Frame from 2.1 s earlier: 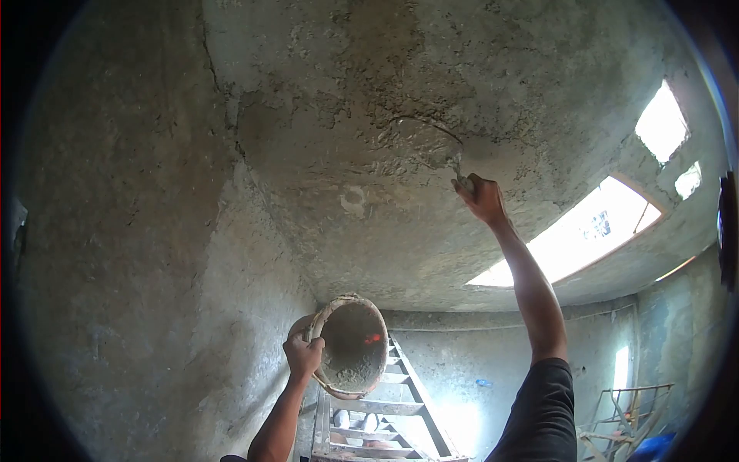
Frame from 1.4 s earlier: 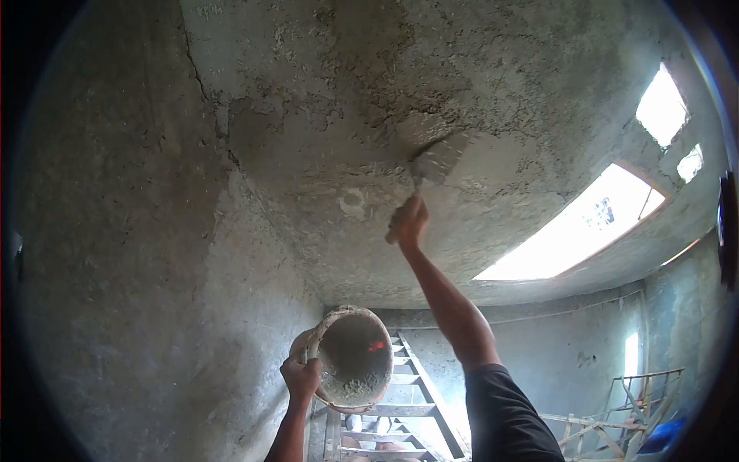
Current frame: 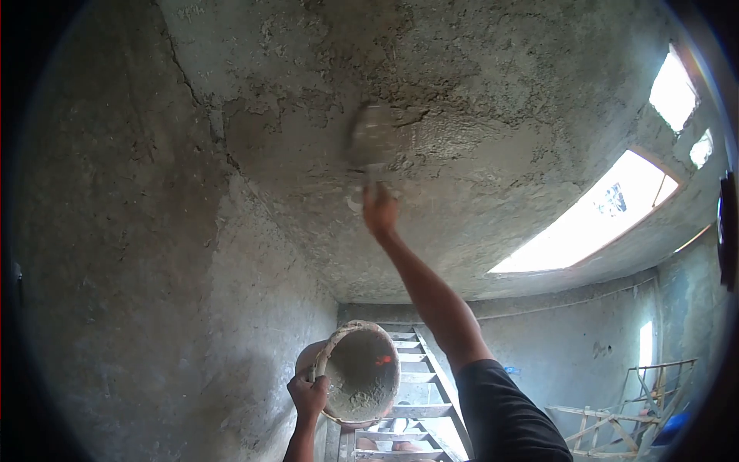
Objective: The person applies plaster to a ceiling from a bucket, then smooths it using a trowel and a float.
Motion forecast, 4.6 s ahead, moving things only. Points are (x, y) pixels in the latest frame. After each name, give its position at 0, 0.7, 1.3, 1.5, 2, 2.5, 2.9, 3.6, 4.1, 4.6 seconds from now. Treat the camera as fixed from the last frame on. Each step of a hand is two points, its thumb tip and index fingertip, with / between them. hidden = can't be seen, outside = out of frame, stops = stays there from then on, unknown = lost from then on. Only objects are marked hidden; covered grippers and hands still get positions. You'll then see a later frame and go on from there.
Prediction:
plaster-coated bucket: (354, 373) (346, 377) (344, 379) (338, 382) (348, 376) (341, 397) (351, 414) (332, 441) (311, 453) outside
pointed trowel: (372, 148) (489, 164) (358, 141) (468, 144) (462, 246) (416, 371) (451, 381) (471, 387) (439, 415) (431, 414)
left hand: (321, 378)/(317, 380) (316, 381)/(313, 382) (314, 384)/(311, 385) (312, 387)/(308, 388) (320, 380)/(311, 380) (291, 395)/(288, 381) (269, 415)/(266, 383) (269, 428)/(268, 417) (259, 439)/(252, 417) (275, 450)/(264, 423)
right hand: (370, 184)/(376, 183) (477, 185)/(463, 191) (363, 182)/(379, 177) (468, 177)/(476, 176) (481, 316)/(483, 299) (441, 426)/(447, 402) (473, 417)/(481, 396) (488, 437)/(493, 418) (475, 442)/(463, 438) (470, 434)/(471, 421)

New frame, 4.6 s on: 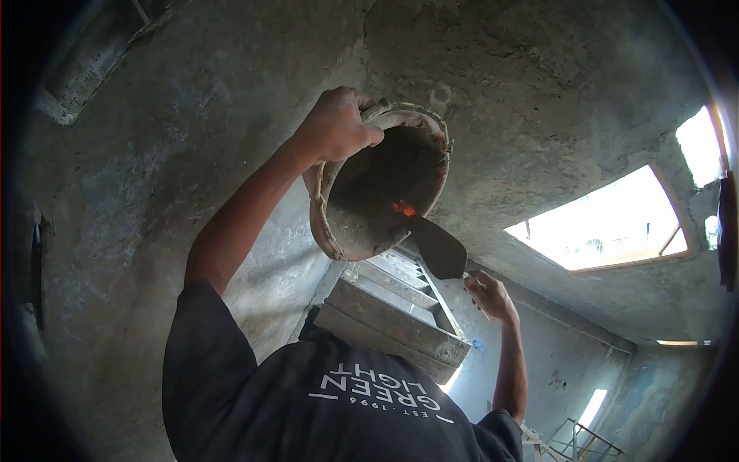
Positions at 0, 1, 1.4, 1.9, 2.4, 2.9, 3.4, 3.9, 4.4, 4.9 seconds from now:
plaster-coated bucket: (379, 182) (409, 168) (427, 188) (463, 200) (483, 205) (450, 183) (397, 175) (378, 178) (375, 185) (368, 188)
pointed trowel: (442, 253) (418, 257) (455, 211) (437, 222) (411, 211) (442, 200) (507, 119) (529, 81) (511, 89) (478, 68)
left hand: (373, 137)/(371, 124) (401, 124)/(397, 110) (415, 140)/(419, 121) (453, 153)/(469, 134) (468, 163)/(483, 143) (416, 135)/(419, 120) (380, 157)/(374, 146) (356, 166)/(351, 164) (351, 176)/(345, 177) (346, 184)/(340, 185)
right hand: (467, 284)/(468, 281) (442, 296)/(440, 298) (467, 235)/(473, 221) (444, 249)/(451, 230) (427, 253)/(438, 233) (464, 256)/(472, 239) (509, 157)/(515, 155) (550, 108)/(547, 112) (501, 108)/(495, 117) (471, 91)/(474, 100)

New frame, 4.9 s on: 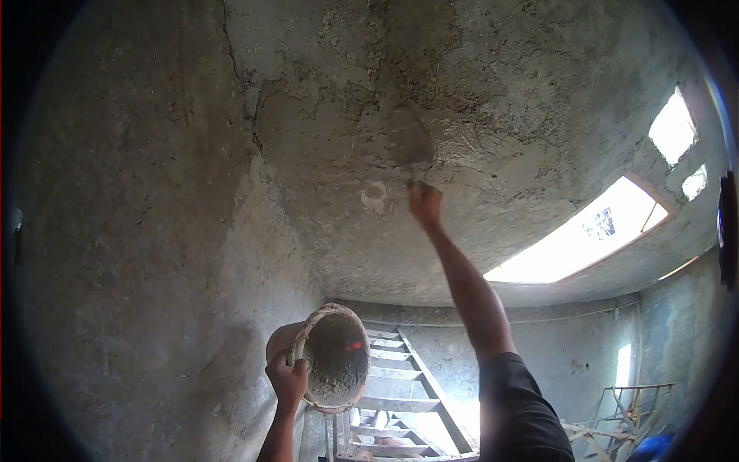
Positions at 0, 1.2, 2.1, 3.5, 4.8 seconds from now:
plaster-coated bucket: (326, 357) (315, 371) (322, 390) (298, 396) (335, 402)
pointed trowel: (411, 146) (530, 191) (400, 210) (385, 226) (371, 389)
left hand: (299, 361)/(294, 364) (292, 373)/(286, 378) (296, 392)/(289, 393) (272, 398)/(269, 403) (298, 405)/(292, 405)
right hand: (410, 182)/(416, 188) (514, 218)/(507, 232) (402, 248)/(408, 248) (393, 260)/(400, 265) (390, 421)/(392, 405)

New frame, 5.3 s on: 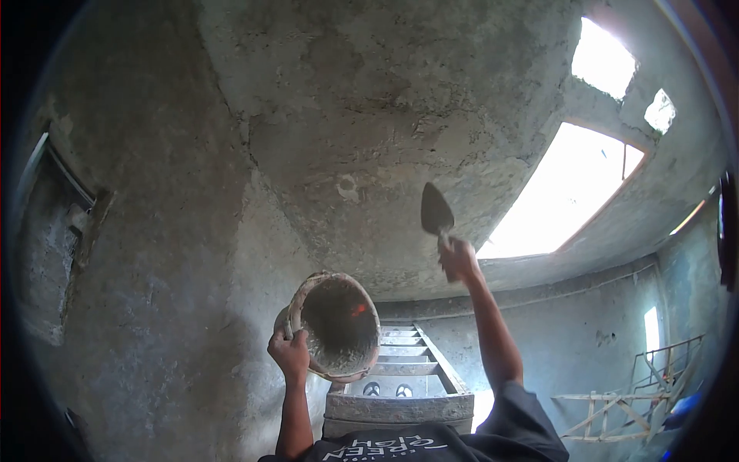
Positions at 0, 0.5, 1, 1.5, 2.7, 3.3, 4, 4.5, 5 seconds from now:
plaster-coated bucket: (331, 327) (327, 337) (329, 338) (327, 338) (331, 356) (336, 361) (333, 330) (334, 326) (343, 313)
pointed trowel: (438, 217) (441, 186) (439, 170) (445, 277) (358, 378) (351, 357) (341, 345) (345, 337) (351, 325)
rectangular plastering float: (88, 225) (88, 225) (88, 225) (88, 225) (88, 225) (96, 254) (470, 181) (458, 156) (402, 136)
left hand: (301, 332)/(293, 327) (296, 343)/(288, 336) (297, 343)/(290, 337) (297, 346)/(290, 343) (288, 369)/(289, 363) (301, 367)/(295, 360) (295, 346)/(290, 341) (295, 339)/(289, 334) (308, 319)/(304, 312)
right hand: (440, 242)/(441, 245) (443, 204)/(440, 211) (442, 203)/(442, 201) (430, 292)/(439, 291) (325, 372)/(316, 347) (94, 247)/(100, 237) (468, 187)/(464, 186) (452, 164)/(449, 166) (407, 162)/(415, 156)

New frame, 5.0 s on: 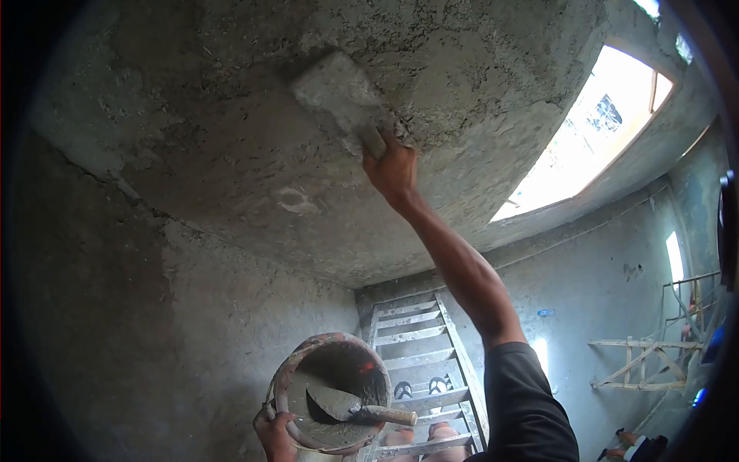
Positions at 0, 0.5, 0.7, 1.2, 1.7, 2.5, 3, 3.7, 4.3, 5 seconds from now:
plaster-coated bucket: (331, 393) (337, 386) (339, 389) (329, 393) (329, 389) (314, 394) (295, 400) (306, 396) (302, 399) (318, 390)
pointed trowel: (345, 407) (350, 398) (350, 400) (337, 403) (335, 399) (319, 403) (303, 409) (313, 407) (311, 409) (325, 399)
rectangular plastering float: (349, 104) (482, 103) (478, 109) (273, 132) (316, 113) (360, 122) (221, 175) (361, 124) (220, 169) (470, 98)
left hand: (288, 416)/(282, 403) (294, 412)/(292, 405) (297, 417)/(294, 404) (294, 420)/(292, 411) (294, 412)/(291, 404) (290, 414)/(287, 411) (279, 424)/(276, 418) (286, 417)/(282, 409) (282, 421)/(279, 416) (290, 413)/(286, 407)
right hand: (367, 146)/(380, 131) (474, 124)/(479, 125) (472, 124)/(471, 127) (277, 171)/(297, 154) (309, 148)/(326, 137) (345, 139)/(359, 134) (219, 200)/(235, 188) (349, 139)/(354, 140) (230, 199)/(245, 184) (457, 119)/(463, 114)

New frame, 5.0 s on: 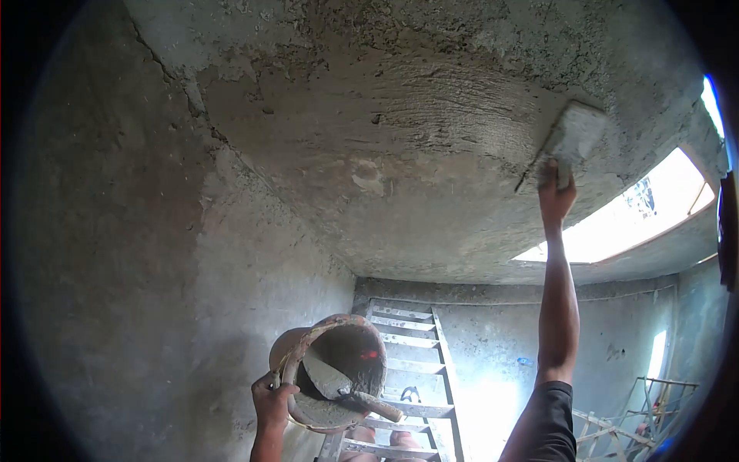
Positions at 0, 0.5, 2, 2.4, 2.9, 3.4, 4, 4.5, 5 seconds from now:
plaster-coated bucket: (331, 372) (330, 372) (310, 374) (313, 376) (312, 377) (313, 377) (319, 373) (324, 374) (328, 374)
pointed trowel: (336, 383) (334, 384) (315, 388) (318, 389) (318, 390) (319, 390) (325, 385) (329, 386) (333, 386)
rectangular plastering float: (563, 148) (457, 189) (386, 204) (411, 193) (408, 194) (401, 161) (469, 202) (425, 117) (470, 185)
right hand: (549, 162)/(552, 158) (445, 207)/(462, 202) (378, 229)/(399, 225) (400, 212)/(422, 211) (395, 210)/(415, 211) (390, 185)/(409, 183) (459, 221)/(472, 215) (415, 147)/(429, 146) (459, 205)/(470, 199)

